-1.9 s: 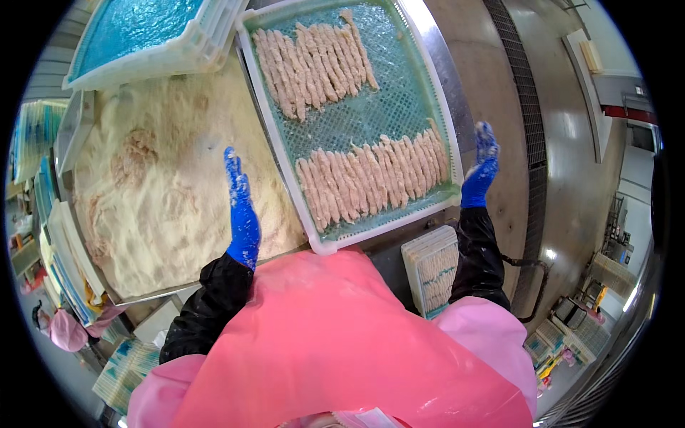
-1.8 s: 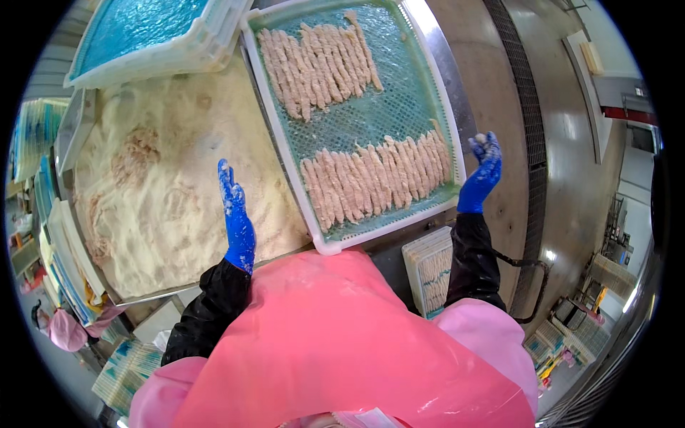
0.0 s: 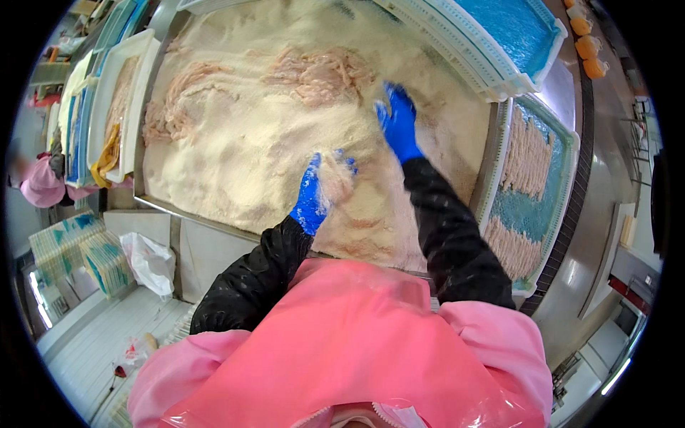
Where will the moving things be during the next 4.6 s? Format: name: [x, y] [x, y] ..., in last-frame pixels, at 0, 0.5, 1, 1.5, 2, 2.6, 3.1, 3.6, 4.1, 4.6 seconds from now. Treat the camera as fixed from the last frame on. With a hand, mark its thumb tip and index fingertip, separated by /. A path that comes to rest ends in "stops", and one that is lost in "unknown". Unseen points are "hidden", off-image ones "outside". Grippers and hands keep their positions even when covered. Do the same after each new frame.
short floured chicken strip: [334, 177] [300, 161] [293, 165] [290, 153] stops
floured chicken strip: hidden hidden [331, 137] [353, 187] [362, 190] [376, 193] [512, 206] [543, 172] [553, 175] hidden
left hand: [316, 156]/[343, 151] [303, 165]/[304, 153] [286, 157]/[294, 146] [302, 157]/[293, 138] [332, 162]/[351, 154] [343, 171]/[374, 175] [361, 171]/[379, 187] [358, 166]/[372, 183] [371, 178]/[382, 187] [353, 191]/[362, 198]
right hand: [374, 106]/[384, 86] [381, 130]/[381, 121] [348, 159]/[353, 156] [367, 217]/[381, 224] [364, 165]/[373, 144] [372, 185]/[380, 166] [508, 209]/[500, 203] [551, 157]/[551, 152] [473, 160]/[474, 159] [359, 111]/[367, 102]

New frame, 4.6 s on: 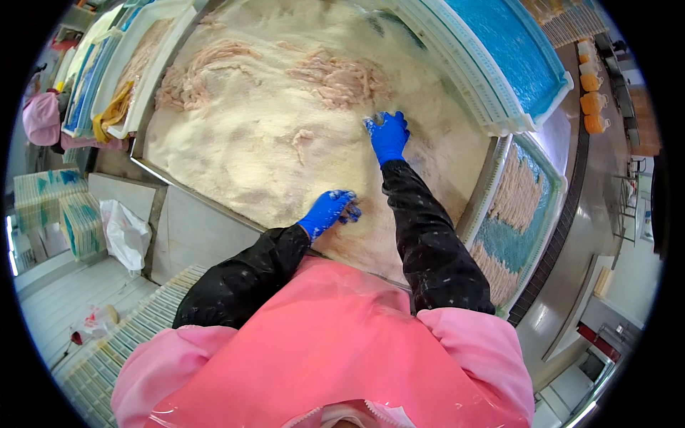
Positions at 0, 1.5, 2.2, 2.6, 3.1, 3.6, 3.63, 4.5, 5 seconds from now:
floured chicken strip: hidden [362, 190] [336, 166] [337, 167] [328, 167] [328, 172] [329, 174] [340, 181] [352, 182]
left hand: [351, 194]/[358, 203] [352, 157]/[378, 162] [340, 171]/[348, 166] [337, 168]/[347, 163] [325, 159]/[338, 152] [318, 157]/[335, 146] [319, 156]/[336, 146] [337, 167]/[340, 147] [347, 162]/[362, 150]
right hand: [371, 123]/[379, 116] [388, 143]/[392, 127] [383, 95]/[380, 95] [411, 100]/[411, 99] [422, 149]/[426, 133] [369, 180]/[373, 171] [370, 180]/[374, 171] [351, 202]/[350, 190] [350, 201]/[354, 194]

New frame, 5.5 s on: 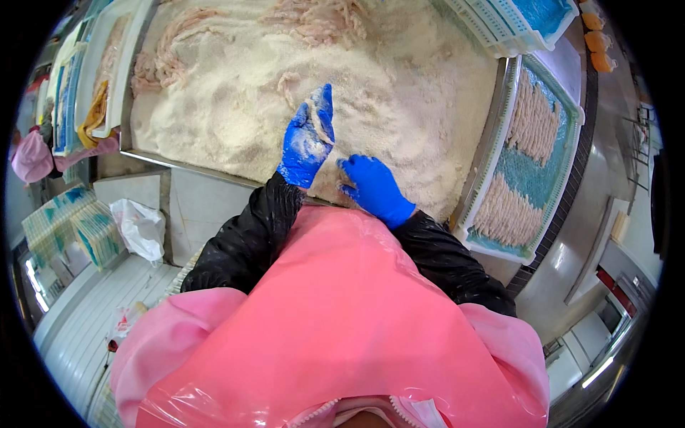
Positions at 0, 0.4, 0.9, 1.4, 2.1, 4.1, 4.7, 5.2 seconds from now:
floured chicken strip: [318, 120] [317, 121] [337, 119] [388, 122] [494, 169] [564, 148] hidden hidden
left hand: [307, 104]/[324, 87] [303, 103]/[322, 87] [330, 97]/[341, 81] [382, 109]/[387, 85] [487, 147]/[481, 123] [395, 155]/[396, 145] [356, 151]/[365, 141] [335, 123]/[337, 104]
right hand: [343, 184]/[341, 168] [362, 146]/[363, 134] [352, 144]/[354, 136] [411, 124]/[399, 89] [508, 166]/[504, 139] [508, 156]/[509, 138] [389, 81]/[398, 70] [411, 142]/[411, 133]

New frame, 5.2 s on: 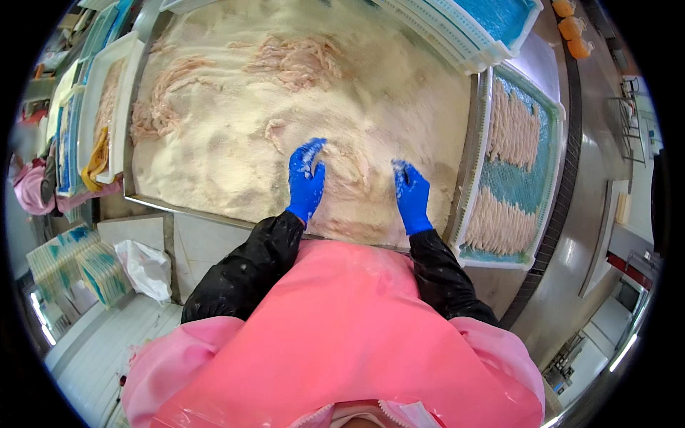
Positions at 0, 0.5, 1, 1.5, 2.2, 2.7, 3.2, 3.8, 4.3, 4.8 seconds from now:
short floured chicken strip: [273, 132] [273, 132] [265, 126] [289, 139] [323, 159] [384, 163] [445, 170] [517, 159] [541, 144] [548, 143]
floured chicken strip: [359, 166] [346, 166] [364, 162] [356, 166] [342, 175] hidden hidden hidden hidden hidden
left hand: [321, 162]/[320, 144] [346, 144]/[363, 138] [272, 130]/[268, 117] [273, 130]/[290, 113] [317, 137]/[327, 117] [379, 156]/[392, 136] [421, 156]/[423, 133] [496, 156]/[489, 128] [430, 158]/[412, 131] [325, 171]/[314, 151]
right hand: [394, 170]/[394, 161] [340, 167]/[340, 139] [353, 162]/[365, 151] [344, 162]/[356, 151] [337, 176]/[343, 162] [393, 176]/[396, 133] [449, 171]/[439, 137] [512, 171]/[498, 146] [546, 132]/[540, 120] [431, 120]/[427, 104]

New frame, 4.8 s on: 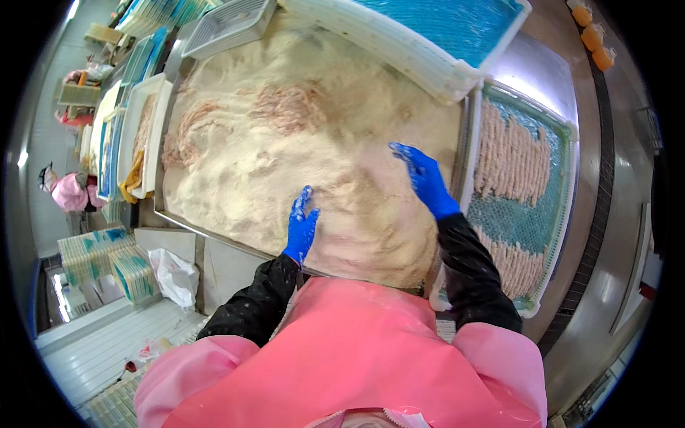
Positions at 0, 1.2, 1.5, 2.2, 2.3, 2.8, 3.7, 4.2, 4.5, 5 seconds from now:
floured chicken strip: hidden [317, 156] [322, 184] [324, 205] [325, 197] [559, 173] hidden hidden hidden hidden
floured chicken strip: hidden hidden hidden hidden hidden hidden hidden [325, 94] [316, 115] [339, 203]
left hand: [315, 209]/[307, 189] [297, 195]/[305, 186] [287, 164]/[283, 151] [307, 187]/[334, 186] [309, 189]/[338, 189] [311, 190]/[333, 195] [322, 199]/[335, 199] [309, 213]/[320, 205] [312, 217]/[322, 209] [303, 180]/[299, 164]
right hand: [411, 158]/[406, 142] [321, 174]/[326, 178] [343, 173]/[344, 162] [332, 194]/[336, 181] [334, 199]/[340, 189] [556, 175]/[560, 170] [360, 148]/[363, 134] [330, 92]/[334, 85] [327, 136]/[332, 130] [361, 214]/[369, 203]

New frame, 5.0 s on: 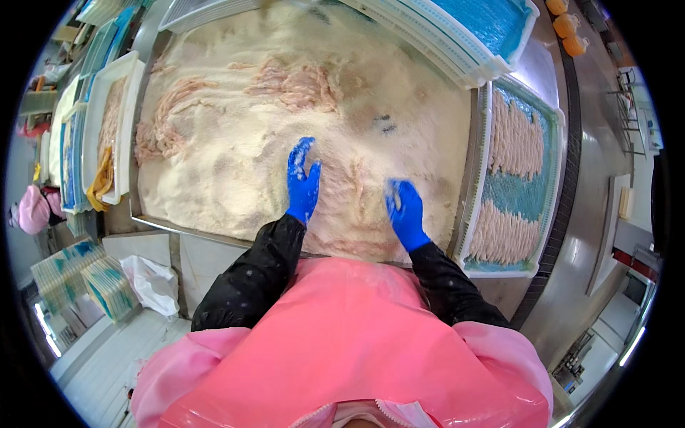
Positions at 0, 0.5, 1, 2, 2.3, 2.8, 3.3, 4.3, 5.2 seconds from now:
floured chicken strip: [358, 184] [384, 189] [413, 195] [538, 156] hidden hidden hidden hidden hidden
floured chicken strip: hidden hidden hidden hidden hidden [329, 93] [343, 161] [361, 176] [554, 159]
left hand: [318, 162]/[312, 144] [329, 171]/[350, 171] [350, 172]/[368, 181] [340, 171]/[360, 180] [330, 186]/[341, 185] [325, 184]/[338, 186] [302, 171]/[305, 162] [348, 169]/[368, 161] [338, 164]/[351, 180]
right hand: [383, 194]/[388, 182] [341, 183]/[352, 159] [429, 191]/[415, 186] [541, 159]/[542, 152] [467, 139]/[463, 125] [331, 108]/[344, 98] [368, 201]/[374, 190] [355, 184]/[362, 159] [559, 163]/[553, 160]

